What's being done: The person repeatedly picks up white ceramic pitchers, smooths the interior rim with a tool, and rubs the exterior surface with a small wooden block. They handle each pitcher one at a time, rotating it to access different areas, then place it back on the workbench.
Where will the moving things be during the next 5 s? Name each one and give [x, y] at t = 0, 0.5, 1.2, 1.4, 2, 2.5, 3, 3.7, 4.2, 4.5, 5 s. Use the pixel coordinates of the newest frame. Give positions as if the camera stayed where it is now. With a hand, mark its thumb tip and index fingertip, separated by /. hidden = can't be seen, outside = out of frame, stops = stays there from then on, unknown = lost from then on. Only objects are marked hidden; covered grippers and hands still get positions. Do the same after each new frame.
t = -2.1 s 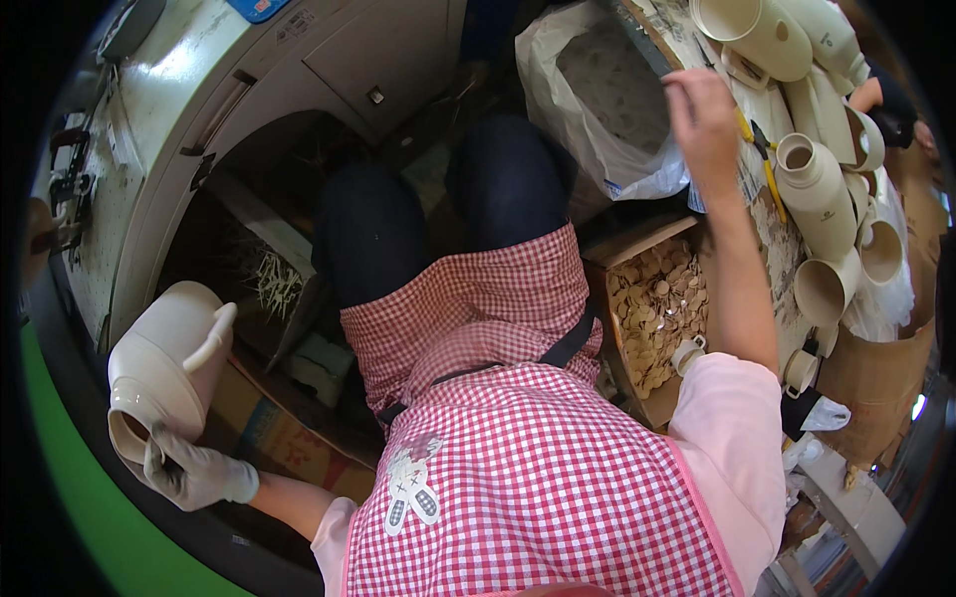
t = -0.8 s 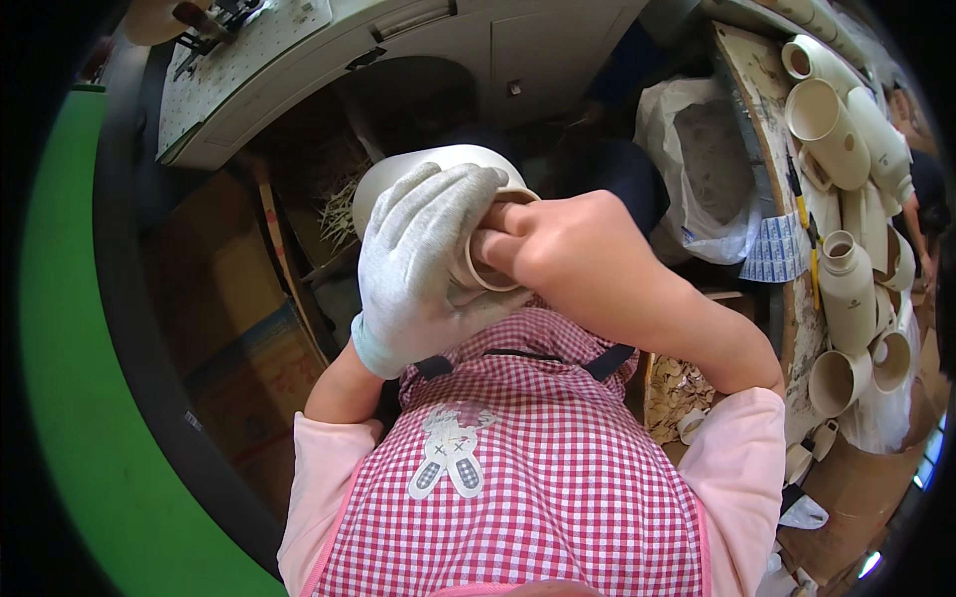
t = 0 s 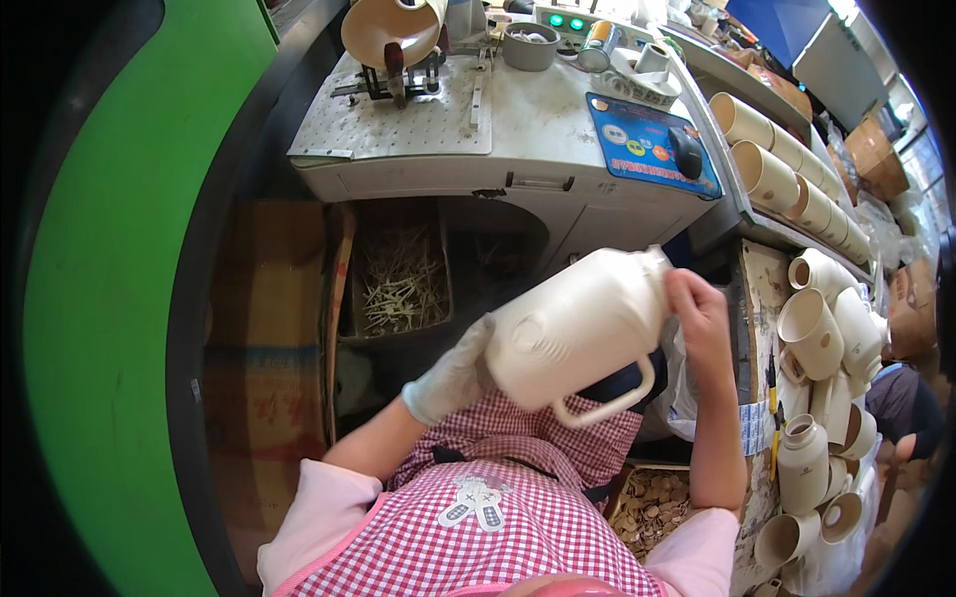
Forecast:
cream pitcher with handle: [580, 328] [530, 348] [556, 330] [561, 335] [570, 355] [577, 363] [583, 369] [572, 365] [572, 368] [573, 360] [566, 356]
cream pitcher with handle: [393, 28] [396, 20] [777, 158] [776, 160] hidden hidden hidden hidden hidden hidden hidden
small tan disc: hidden hidden hidden hidden hidden hidden hidden hidden [676, 471] [576, 403] [567, 396]
left hand: [495, 316]/[534, 333] [495, 370]/[521, 342] [499, 338]/[520, 317] [508, 341]/[527, 324] [499, 346]/[532, 336] [513, 354]/[537, 350] [516, 368]/[538, 365] [534, 372]/[542, 362] [548, 393]/[553, 374] [546, 382]/[558, 374] [548, 392]/[553, 378]
right hand: [672, 280]/[659, 295] [408, 20]/[423, 16] [807, 179]/[799, 188] [804, 173]/[796, 184] [772, 118]/[763, 116] [775, 114]/[773, 123] [730, 105]/[748, 104] [653, 496]/[658, 494] [673, 476]/[674, 470] [593, 412]/[589, 392] [575, 400]/[573, 403]

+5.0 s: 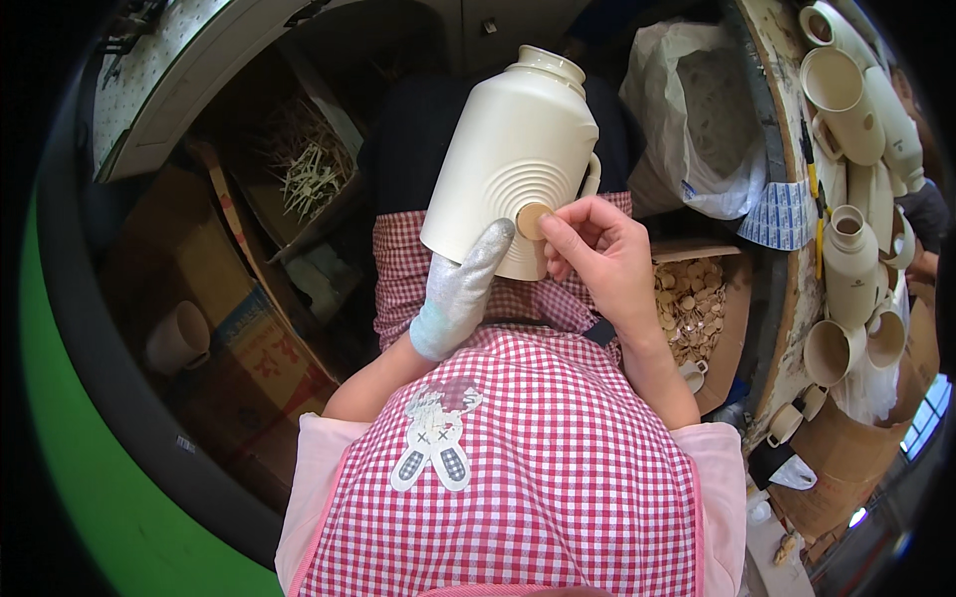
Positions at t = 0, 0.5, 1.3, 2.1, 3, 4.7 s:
cream pitcher with handle: [511, 161] [516, 173] [520, 164] [529, 152] [509, 157] [555, 177]
small tan disc: [533, 221] [539, 239] [501, 208] [488, 169] [520, 170] [507, 205]
yellow and black knife: [808, 152] [808, 152] [808, 152] hidden [540, 203] [683, 225]
left hand: [502, 225]/[507, 196] [521, 238]/[506, 201] [502, 226]/[493, 180] [489, 184]/[497, 155] [491, 192]/[502, 168] [507, 208]/[497, 181]
right hand: [546, 224]/[546, 227] [550, 228]/[553, 247] [512, 205]/[573, 197] [792, 120]/[798, 117] [572, 232]/[543, 183] [681, 150]/[671, 114]

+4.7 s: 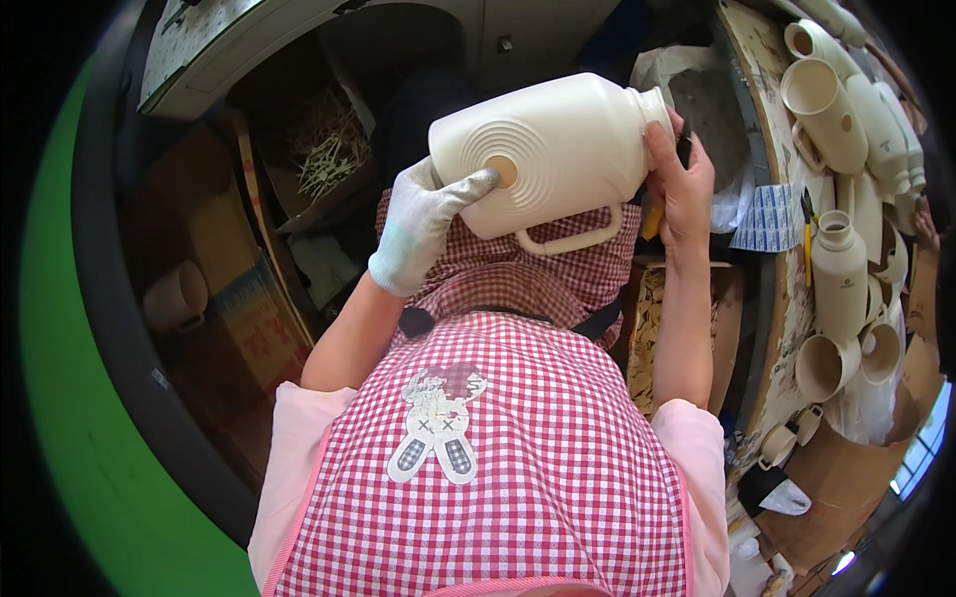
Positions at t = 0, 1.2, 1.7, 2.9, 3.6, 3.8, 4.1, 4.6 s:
cream pitcher with handle: [545, 154] [503, 155] [540, 173] [534, 130] hidden hidden hidden hidden
small tan disc: [500, 172] [538, 163] [489, 188] [530, 175] hidden hidden hidden hidden
yellow and black knife: [662, 201] hidden [658, 225] [797, 185] stops
left hand: [499, 166]/[494, 155] [527, 181]/[524, 176] [474, 184]/[473, 171] [406, 212]/[416, 162] unknown
right hand: [658, 133]/[655, 113] [566, 217]/[546, 171] [691, 119]/[648, 118] [662, 24]/[603, 13] [554, 78]/[527, 95] [586, 103]/[559, 116] [555, 111]/[533, 124] [573, 158]/[554, 165]

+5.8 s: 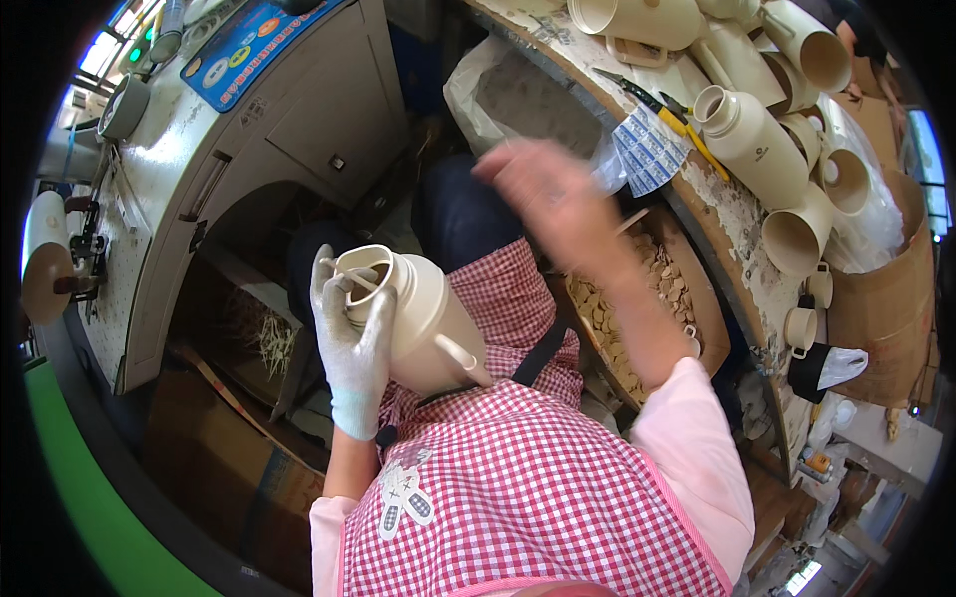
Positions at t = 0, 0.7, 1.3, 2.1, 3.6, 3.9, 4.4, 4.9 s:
cream pitcher with handle: [418, 321] [320, 393] [341, 388] [307, 399] [246, 344] [271, 365] [281, 349] [288, 342]
yellow and black knife: [648, 101] [380, 324] [362, 338] [422, 384] [632, 74] stops
white sealing ring: hidden hidden hidden hidden [491, 219] [440, 227] hidden hidden
cream plastic sprue: [360, 279] [312, 417] [362, 404] [376, 420] hidden hidden hidden hidden
left hand: [380, 285]/[357, 268] [343, 423]/[309, 400] [364, 404]/[341, 384] [365, 425]/[338, 416] [282, 368]/[204, 332] [337, 364]/[245, 337] [357, 367]/[279, 332] [373, 361]/[293, 299]
right hand: [513, 189]/[498, 174] [410, 339]/[385, 320] [390, 332]/[391, 321] [381, 390]/[424, 410] [512, 206]/[494, 195] [440, 261]/[451, 247] [351, 380]/[309, 370] [372, 379]/[356, 363]

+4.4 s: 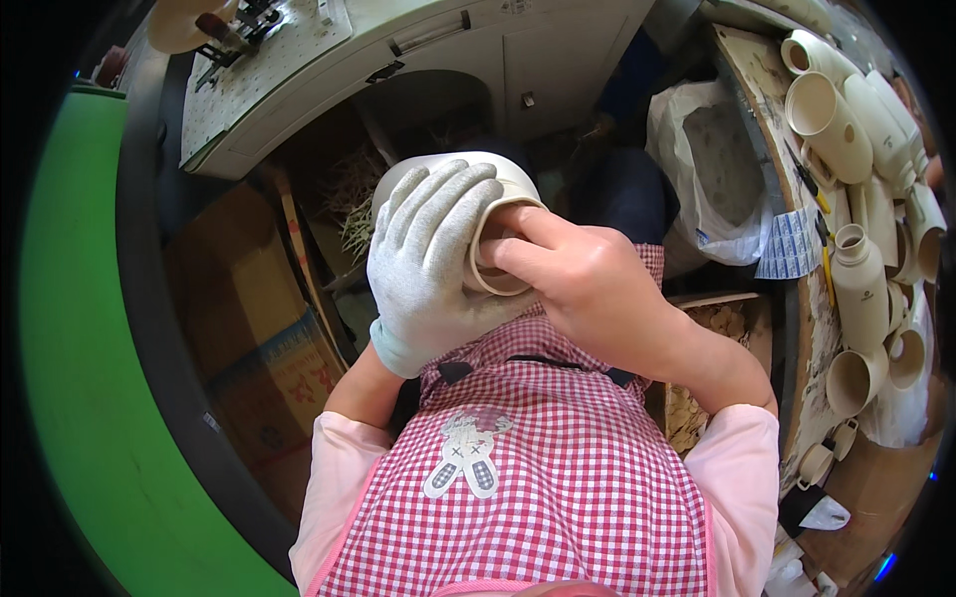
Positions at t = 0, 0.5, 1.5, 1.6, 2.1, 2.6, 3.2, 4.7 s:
cream pitcher with handle: [188, 22] [188, 22] [188, 22] outside hidden outside hidden hidden
cream pitcher with handle: [471, 209] [471, 208] [566, 248] [548, 250] [549, 251] [561, 249] [553, 253] [558, 201]
left hand: [529, 273]/[501, 188] [546, 276]/[532, 170] [496, 259]/[533, 222] [487, 264]/[523, 227] [472, 266]/[514, 228] [489, 262]/[522, 232] [476, 257]/[494, 231] [549, 259]/[549, 235]
right hand: [522, 281]/[490, 246] [541, 292]/[531, 269] outside outside unknown

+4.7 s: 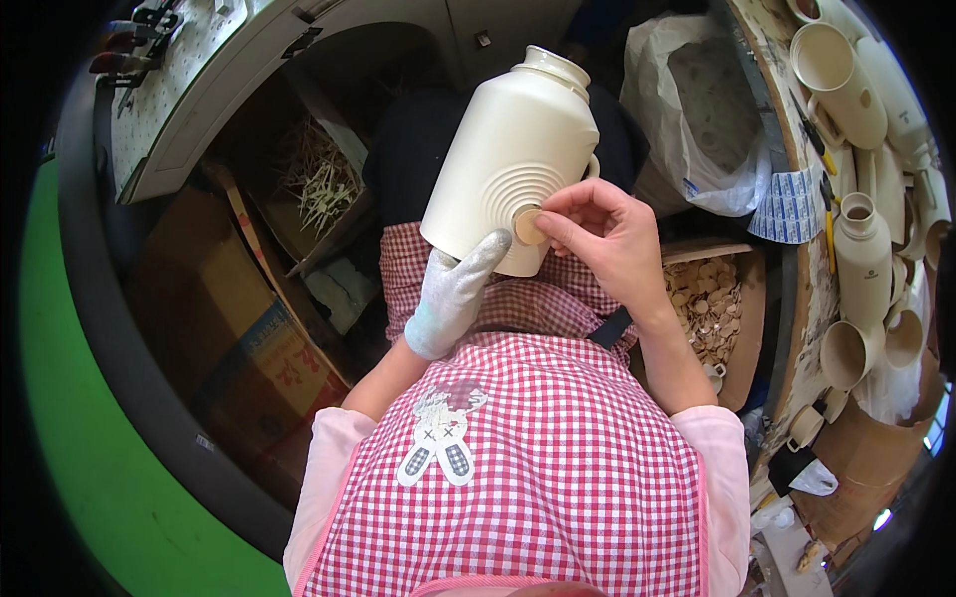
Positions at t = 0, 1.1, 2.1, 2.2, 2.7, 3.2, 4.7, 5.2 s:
cream pitcher with handle: [511, 161] [501, 172] [516, 156] [513, 158] [497, 164] [493, 159] [466, 124] [451, 123]
small tan disc: [530, 225] [514, 223] [478, 168] [465, 168] [510, 172] [513, 165] [420, 153] [518, 183]
yellow and black knife: [813, 136] [813, 136] [804, 117] [799, 108] [538, 179] hidden hidden [813, 130]
left hand: [502, 234]/[504, 200] [497, 219]/[487, 191] [474, 178]/[480, 147] [454, 178]/[468, 151] [480, 190]/[495, 173] [487, 188]/[495, 177] [391, 177]/[399, 141] [310, 249]/[233, 206]
right hand: [541, 219]/[544, 212] [518, 205]/[557, 218] [806, 123]/[808, 115] [802, 123]/[803, 108] [559, 203]/[538, 162] [571, 222]/[524, 165] [787, 99]/[797, 87] outside

